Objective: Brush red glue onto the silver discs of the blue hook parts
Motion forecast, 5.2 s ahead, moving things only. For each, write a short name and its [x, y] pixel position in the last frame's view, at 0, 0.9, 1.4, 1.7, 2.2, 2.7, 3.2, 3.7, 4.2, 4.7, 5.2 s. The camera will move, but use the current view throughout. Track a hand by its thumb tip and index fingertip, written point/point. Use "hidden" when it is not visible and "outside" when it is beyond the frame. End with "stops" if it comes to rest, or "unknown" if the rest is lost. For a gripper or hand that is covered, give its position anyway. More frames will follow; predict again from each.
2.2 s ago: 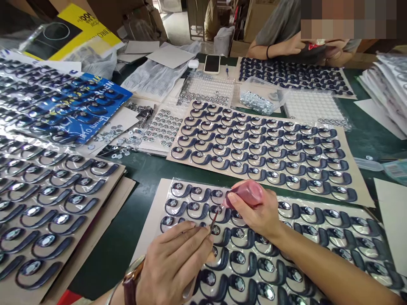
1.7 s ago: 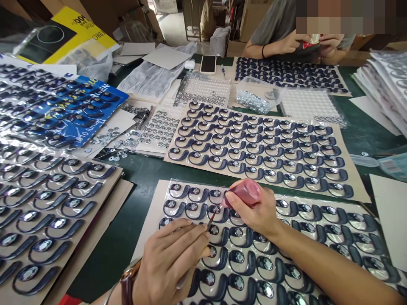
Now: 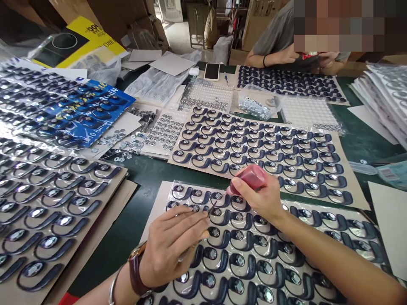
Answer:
red glue squeeze bottle: [250, 179] [243, 179] [246, 179] [247, 179] [246, 180] [250, 178] outside outside outside outside outside
thin glue brush: [209, 213] [216, 210] [215, 210] [214, 209] [209, 205] [204, 203] outside outside outside outside outside
left hand: [199, 233]/[213, 226] [215, 241]/[223, 228] [211, 233]/[221, 223] [204, 232]/[219, 223] [202, 217]/[214, 213] [197, 207]/[206, 203] outside outside outside outside outside
right hand: [234, 183]/[235, 182] [230, 181]/[231, 181] [233, 180]/[234, 181] [234, 180]/[237, 183] [232, 182]/[234, 187] [234, 186]/[235, 183] outside outside outside outside outside

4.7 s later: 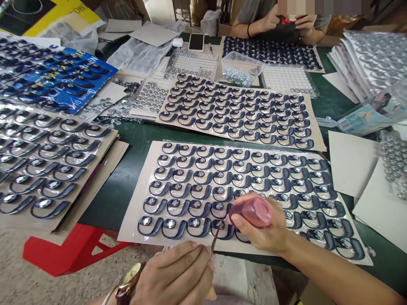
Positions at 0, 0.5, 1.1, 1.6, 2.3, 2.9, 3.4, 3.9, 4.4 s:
red glue squeeze bottle: [253, 211] [255, 210] [255, 212] [259, 220] [249, 183] [244, 188] [250, 184] [249, 184] [248, 188]
thin glue brush: [213, 243] [213, 243] [209, 243] [206, 237] [211, 218] [213, 217] [214, 214] [213, 214] [209, 213]
left hand: [203, 289]/[211, 269] [203, 288]/[214, 269] [193, 272]/[210, 259] [192, 254]/[207, 250] [202, 253]/[212, 237] [206, 247]/[213, 238] [207, 246]/[213, 237] [201, 251]/[213, 237] [196, 236]/[211, 226]
right hand: [235, 216]/[238, 215] [237, 215]/[241, 217] [237, 217]/[242, 216] [239, 232]/[241, 212] [232, 194]/[234, 183] [228, 196]/[232, 184] [232, 189]/[235, 182] [233, 190]/[237, 187] [231, 194]/[237, 191]

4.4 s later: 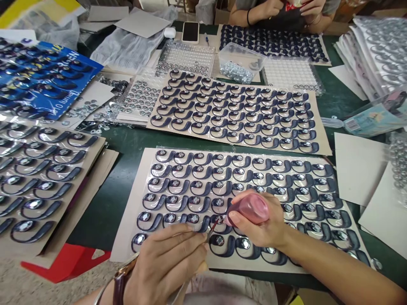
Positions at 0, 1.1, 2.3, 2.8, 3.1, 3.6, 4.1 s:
red glue squeeze bottle: [251, 208] [249, 182] [250, 181] [254, 181] [251, 183] [247, 184] [249, 162]
thin glue brush: [208, 236] [214, 215] [215, 213] [215, 214] [212, 213] [208, 210] [212, 197]
left hand: [193, 265]/[210, 253] [210, 251]/[217, 235] [207, 252]/[217, 236] [205, 252]/[216, 234] [201, 240]/[214, 227] [195, 223]/[209, 217] [207, 227]/[216, 212]
right hand: [232, 214]/[238, 211] [230, 194]/[232, 181] [231, 188]/[233, 178] [234, 189]/[238, 183] [233, 190]/[237, 186] [231, 203]/[232, 187] [234, 168]/[235, 161]

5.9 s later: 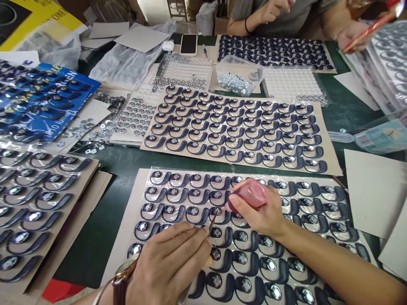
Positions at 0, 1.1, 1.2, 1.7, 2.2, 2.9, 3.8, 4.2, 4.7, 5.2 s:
red glue squeeze bottle: [249, 194] [249, 176] [249, 175] [240, 179] [243, 177] [245, 175] [242, 186] [244, 157] [240, 161] [239, 160]
thin glue brush: [210, 228] [207, 225] [209, 217] [212, 208] [212, 209] [212, 208] [203, 202] [207, 202] [213, 190] [213, 189]
left hand: [196, 266]/[213, 249] [196, 250]/[212, 237] [202, 246]/[214, 231] [211, 249]/[219, 232] [212, 246]/[218, 230] [206, 250]/[218, 230] [194, 214]/[206, 209] [196, 223]/[212, 212] [209, 219]/[219, 206] [210, 224]/[221, 208]
right hand: [232, 199]/[234, 194] [234, 187]/[236, 179] [232, 182]/[234, 176] [225, 187]/[227, 178] [227, 183]/[230, 177] [229, 181]/[232, 178] [226, 193]/[230, 182] [229, 167]/[232, 162] [227, 167]/[228, 163] [226, 165]/[228, 163]

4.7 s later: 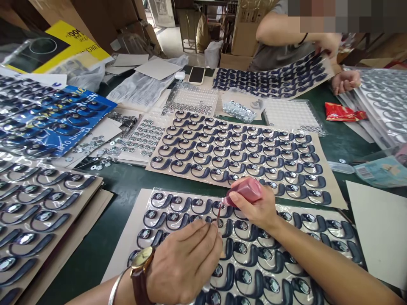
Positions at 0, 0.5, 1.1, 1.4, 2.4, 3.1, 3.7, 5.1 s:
red glue squeeze bottle: [245, 191] [245, 189] [248, 188] [248, 187] [247, 193] outside outside outside
thin glue brush: [218, 220] [218, 219] [218, 219] [217, 218] [205, 211] outside outside outside
left hand: [213, 255]/[224, 239] [214, 261]/[226, 242] [214, 251]/[224, 238] [212, 250]/[223, 238] [199, 216]/[208, 214] outside outside outside
right hand: [232, 195]/[234, 192] [231, 193]/[233, 190] [236, 191]/[236, 188] [235, 190]/[237, 191] [232, 198]/[234, 194] outside outside outside

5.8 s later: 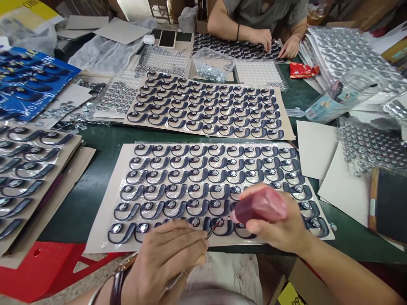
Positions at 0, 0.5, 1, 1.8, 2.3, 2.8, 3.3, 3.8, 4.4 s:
red glue squeeze bottle: [261, 206] [247, 175] [239, 186] [241, 182] [245, 180] [242, 187] [252, 161] [239, 163] [239, 164]
thin glue brush: [207, 237] [208, 215] [212, 215] [211, 215] [210, 211] [204, 208] [208, 206] [213, 195] [214, 194]
left hand: [193, 257]/[210, 249] [203, 250]/[211, 233] [212, 250]/[213, 237] [208, 246]/[211, 235] [198, 243]/[212, 232] [189, 224]/[206, 218] [197, 234]/[209, 219] [210, 220]/[214, 215] [210, 218]/[215, 215]
right hand: [243, 228]/[241, 202] [230, 187]/[232, 178] [223, 197]/[226, 183] [225, 189]/[228, 183] [229, 186]/[231, 185] [226, 197]/[230, 185] [241, 174]/[240, 162] [225, 172]/[227, 164] [224, 171]/[226, 164]

